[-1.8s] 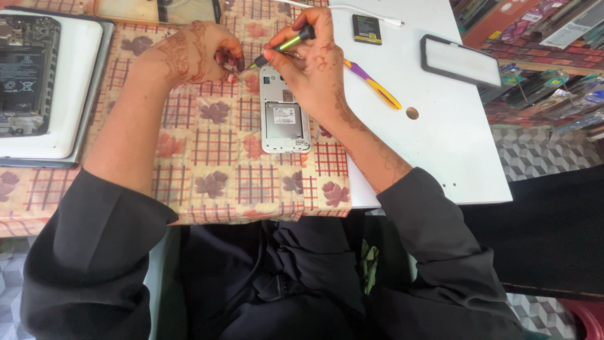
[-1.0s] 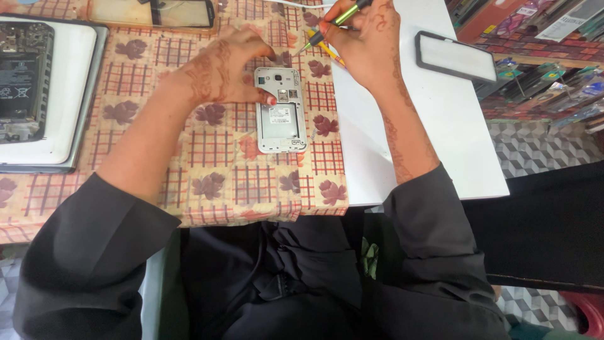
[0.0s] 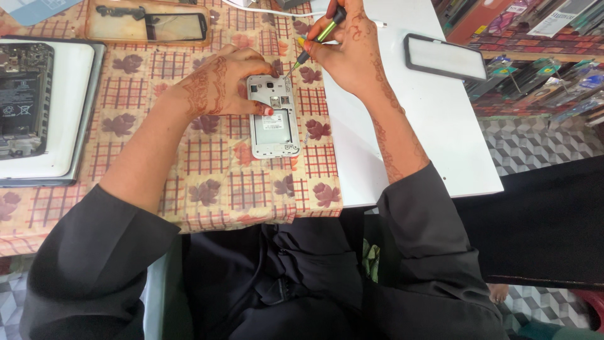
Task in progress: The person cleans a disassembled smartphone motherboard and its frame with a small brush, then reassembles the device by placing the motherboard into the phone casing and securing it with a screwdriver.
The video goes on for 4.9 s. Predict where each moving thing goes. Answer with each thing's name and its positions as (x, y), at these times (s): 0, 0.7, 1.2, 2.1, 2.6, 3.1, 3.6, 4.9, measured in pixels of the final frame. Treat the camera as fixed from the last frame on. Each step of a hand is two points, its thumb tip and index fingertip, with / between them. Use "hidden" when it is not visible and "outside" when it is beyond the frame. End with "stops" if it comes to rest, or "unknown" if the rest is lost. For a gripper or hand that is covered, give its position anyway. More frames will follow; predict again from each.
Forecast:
green and black precision screwdriver: (318, 41) (298, 36) (298, 39) (298, 41) (298, 42) (294, 42) (289, 37) (297, 38)
left hand: (261, 116)/(270, 76) (265, 116)/(274, 77) (214, 51)/(212, 41) (192, 71)/(195, 54) (202, 100)/(208, 80) (207, 95)/(209, 74) (214, 94)/(208, 73) (224, 88)/(230, 80)
right hand: (309, 42)/(329, 14) (289, 49)/outside (300, 42)/(314, 14) (284, 48)/(314, 4) (299, 32)/(314, 10) (291, 30)/(308, 3) (278, 62)/(298, 2) (298, 41)/(312, 2)

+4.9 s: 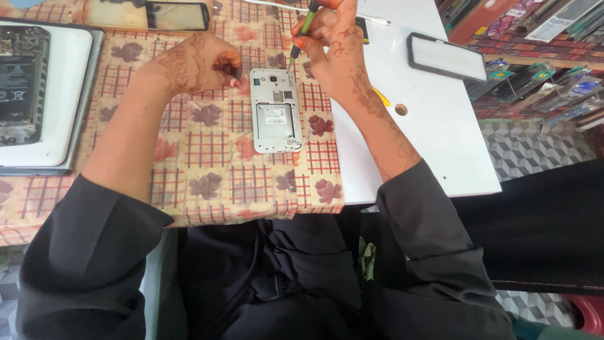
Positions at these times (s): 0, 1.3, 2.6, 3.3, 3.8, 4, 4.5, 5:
green and black precision screwdriver: (303, 33) (264, 67) (283, 54) (278, 60) (270, 63) stops
left hand: (226, 81)/(232, 74) (223, 80)/(226, 69) (224, 83)/(227, 70) (224, 83)/(227, 70) (236, 85)/(240, 64) (243, 100)/(255, 75) (250, 120)/(252, 74) (249, 121)/(251, 69)
right hand: (304, 36)/outside (256, 76)/(284, 36) (274, 57)/(300, 10) (269, 64)/(293, 19) (264, 76)/(284, 32) (267, 72)/(280, 34) (263, 73)/(279, 42) (257, 79)/(281, 28)

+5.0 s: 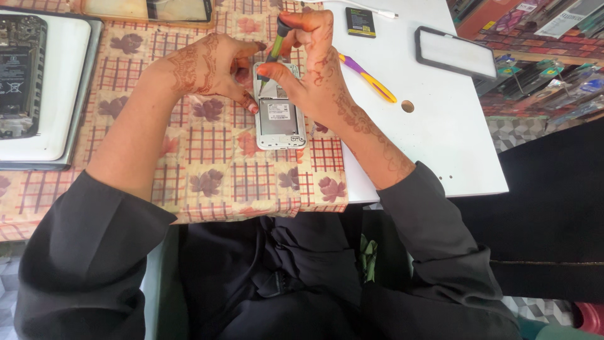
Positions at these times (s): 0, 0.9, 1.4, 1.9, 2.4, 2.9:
left hand: (251, 115)/(254, 62) (251, 114)/(254, 69) (252, 115)/(261, 64) (251, 116)/(258, 59) (251, 115)/(253, 63) (249, 114)/(244, 71)
right hand: (260, 71)/(286, 18) (259, 64)/(288, 12) (267, 64)/(299, 9) (267, 75)/(296, 23) (271, 61)/(287, 20) (266, 63)/(280, 31)

